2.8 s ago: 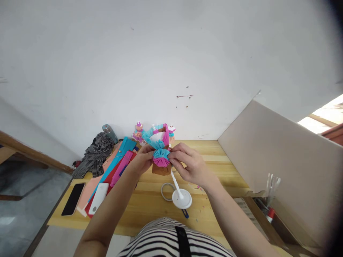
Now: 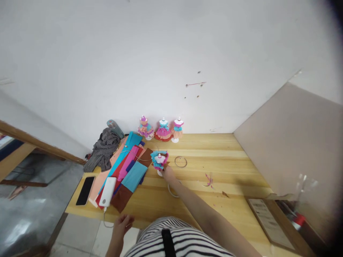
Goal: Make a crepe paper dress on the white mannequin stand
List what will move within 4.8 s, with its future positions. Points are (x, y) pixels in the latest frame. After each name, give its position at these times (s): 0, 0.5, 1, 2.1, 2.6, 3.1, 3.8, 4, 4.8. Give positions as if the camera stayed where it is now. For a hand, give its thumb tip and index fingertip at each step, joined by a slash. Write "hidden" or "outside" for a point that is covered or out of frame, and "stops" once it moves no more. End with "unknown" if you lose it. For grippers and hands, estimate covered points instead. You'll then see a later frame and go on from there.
white mannequin stand with brown, blue and pink crepe dress: (159, 161) (158, 161) (158, 161) hidden (162, 141) (168, 139) (170, 157) (168, 160) (164, 159)
right hand: (154, 165)/(154, 161) (171, 168)/(172, 165) (180, 163)/(182, 161) (183, 170)/(184, 178) (169, 166)/(172, 168) (173, 175)/(174, 178) (193, 204)/(192, 205) (193, 207)/(191, 208) (184, 200)/(184, 202)

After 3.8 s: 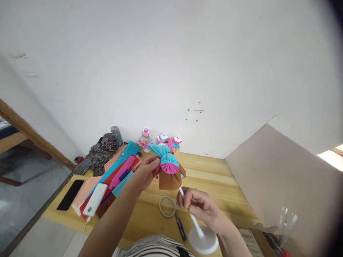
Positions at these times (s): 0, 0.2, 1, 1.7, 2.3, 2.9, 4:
white mannequin stand with brown, blue and pink crepe dress: (170, 168) (167, 171) (163, 170) (177, 165) stops
right hand: (191, 208)/(188, 211) (190, 210)/(187, 214) (182, 205)/(181, 208) (184, 171)/(185, 177) (186, 170)/(185, 175) (192, 170)/(190, 176) (186, 170)/(193, 177)

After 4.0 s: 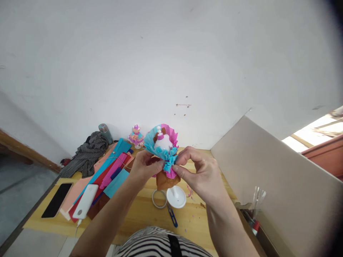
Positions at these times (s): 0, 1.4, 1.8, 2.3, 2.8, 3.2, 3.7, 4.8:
white mannequin stand with brown, blue and pink crepe dress: (167, 158) (161, 163) (162, 163) (161, 164) (158, 164) (156, 163) (155, 157) (153, 160)
left hand: (169, 165)/(166, 162) (158, 160)/(163, 155) (160, 162)/(164, 156) (162, 162)/(165, 157) (157, 163)/(160, 158) (155, 160)/(159, 156) (155, 157)/(158, 154) (149, 155)/(150, 152)
right hand: (174, 163)/(179, 170) (167, 167)/(172, 171) (167, 164)/(171, 169) (165, 164)/(169, 170) (164, 165)/(166, 171) (164, 164)/(162, 170) (157, 171)/(149, 164) (168, 167)/(162, 162)

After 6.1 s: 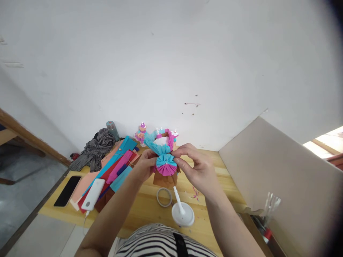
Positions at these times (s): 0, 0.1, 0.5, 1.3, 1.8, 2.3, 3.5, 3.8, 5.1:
white mannequin stand with brown, blue and pink crepe dress: (165, 162) (165, 162) (166, 163) (167, 162) (165, 161) (164, 157) (164, 156) (161, 158) (148, 151)
left hand: (163, 159)/(166, 155) (164, 160)/(167, 155) (164, 160)/(167, 155) (167, 164)/(169, 157) (166, 162)/(168, 156) (164, 158)/(167, 154) (163, 154)/(163, 152) (158, 155)/(159, 152) (145, 147)/(147, 149)
right hand: (175, 157)/(171, 158) (175, 156)/(172, 157) (175, 158)/(172, 159) (174, 156)/(173, 163) (176, 165)/(167, 163) (166, 173)/(159, 171) (173, 164)/(169, 163) (176, 166)/(174, 167) (153, 185)/(156, 190)

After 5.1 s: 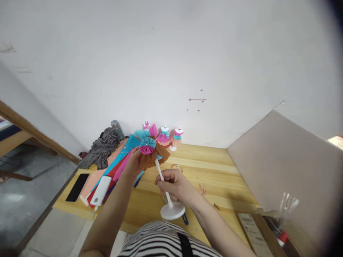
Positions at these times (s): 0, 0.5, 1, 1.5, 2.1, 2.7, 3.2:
white mannequin stand with brown, blue and pink crepe dress: (151, 150) (153, 147) (155, 148) (158, 157) (168, 155) (167, 152) (162, 154)
left hand: (148, 145)/(150, 147) (135, 141)/(152, 141) (138, 153)/(147, 142) (129, 155)/(155, 149) (136, 156)/(161, 148) (154, 159)/(159, 155) (159, 159)/(158, 162)
right hand: (157, 184)/(160, 189) (156, 180)/(158, 184) (158, 177)/(158, 180) (157, 180)/(162, 186) (160, 176)/(159, 180) stops

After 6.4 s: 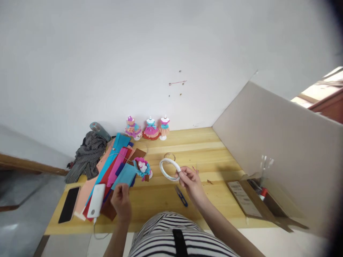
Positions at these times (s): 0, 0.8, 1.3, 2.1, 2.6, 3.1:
white tape roll: (170, 169) (200, 167) (204, 171) (198, 174) (179, 166) (184, 164)
left hand: (127, 184)/(129, 191) (176, 163)/(173, 151) (191, 175)/(188, 167) (182, 167)/(178, 172) (171, 167)/(166, 173) (171, 162)/(167, 168)
right hand: (179, 171)/(178, 174) (224, 171)/(215, 173) (218, 169)/(211, 171) (218, 176)/(211, 175) (188, 168)/(183, 169) (176, 194)/(177, 197)

